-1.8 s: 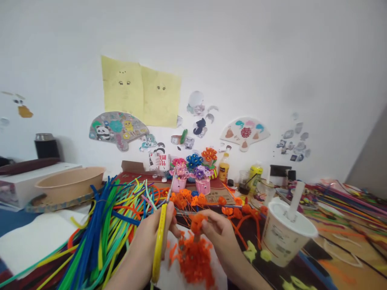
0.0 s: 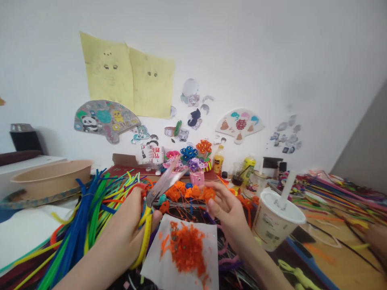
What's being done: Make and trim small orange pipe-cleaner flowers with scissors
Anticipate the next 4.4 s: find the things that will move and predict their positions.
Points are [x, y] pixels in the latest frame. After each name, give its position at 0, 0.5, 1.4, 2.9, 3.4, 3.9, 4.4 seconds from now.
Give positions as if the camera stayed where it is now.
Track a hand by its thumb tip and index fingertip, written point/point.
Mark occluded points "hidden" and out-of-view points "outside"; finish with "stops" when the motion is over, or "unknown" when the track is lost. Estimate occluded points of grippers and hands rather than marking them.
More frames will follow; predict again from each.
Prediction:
scissors with yellow and red handles: [149, 203] [165, 215] [169, 219] [167, 220] [168, 220] [168, 222] [159, 212]
orange pipe-cleaner flower: [209, 195] [218, 191] [218, 190] [220, 197] [219, 197] [219, 198] [216, 193]
left hand: [159, 210]/[151, 205] [168, 225]/[155, 225] [170, 230]/[154, 241] [166, 231]/[154, 226] [167, 231]/[155, 227] [166, 231]/[155, 237] [160, 221]/[152, 227]
right hand: [208, 199]/[207, 187] [220, 196]/[217, 190] [220, 198]/[222, 195] [221, 188]/[213, 192] [221, 189]/[212, 192] [221, 188]/[212, 185] [216, 191]/[209, 191]

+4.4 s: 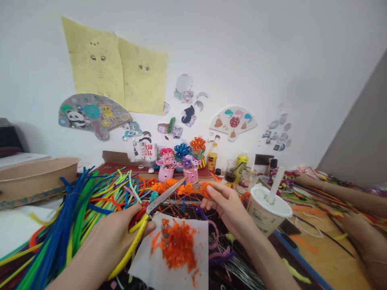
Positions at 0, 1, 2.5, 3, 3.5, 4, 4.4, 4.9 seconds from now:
scissors with yellow and red handles: [148, 211] [157, 221] [149, 208] [136, 207] [156, 218] stops
orange pipe-cleaner flower: [207, 190] [207, 194] [210, 199] [206, 196] [209, 198] [209, 198] [209, 197] [208, 193]
left hand: [149, 221]/[141, 227] [157, 229]/[148, 234] [136, 220]/[138, 211] [130, 215]/[127, 209] [141, 230]/[143, 231] [145, 230]/[144, 231] [141, 235]/[144, 235] [156, 232]/[144, 237]
right hand: [206, 188]/[200, 189] [207, 187]/[201, 199] [208, 186]/[202, 194] [207, 189]/[203, 195] [209, 191]/[196, 190] [208, 193]/[195, 190] [209, 193]/[196, 190] [207, 192]/[203, 199]

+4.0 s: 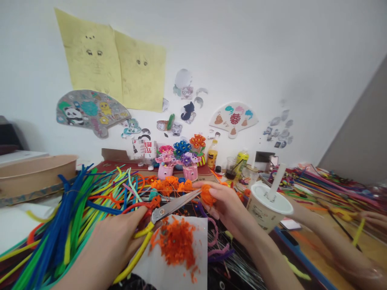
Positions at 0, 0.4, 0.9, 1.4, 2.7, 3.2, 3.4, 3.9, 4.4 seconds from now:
orange pipe-cleaner flower: [208, 195] [208, 194] [207, 189] [209, 187] [210, 193] stops
left hand: [144, 226]/[142, 227] [139, 231]/[142, 231] [154, 228]/[143, 234] [152, 227]/[142, 227] [153, 225]/[144, 227] [159, 227]/[144, 238] [161, 228]/[141, 242] [158, 229]/[142, 241] [159, 229]/[150, 241]
right hand: [207, 189]/[194, 187] [207, 189]/[195, 187] [205, 189]/[202, 196] [210, 184]/[205, 175] [211, 184]/[204, 189] [211, 186]/[203, 189] [211, 185]/[203, 189] [212, 185]/[203, 188] [213, 184]/[204, 188]

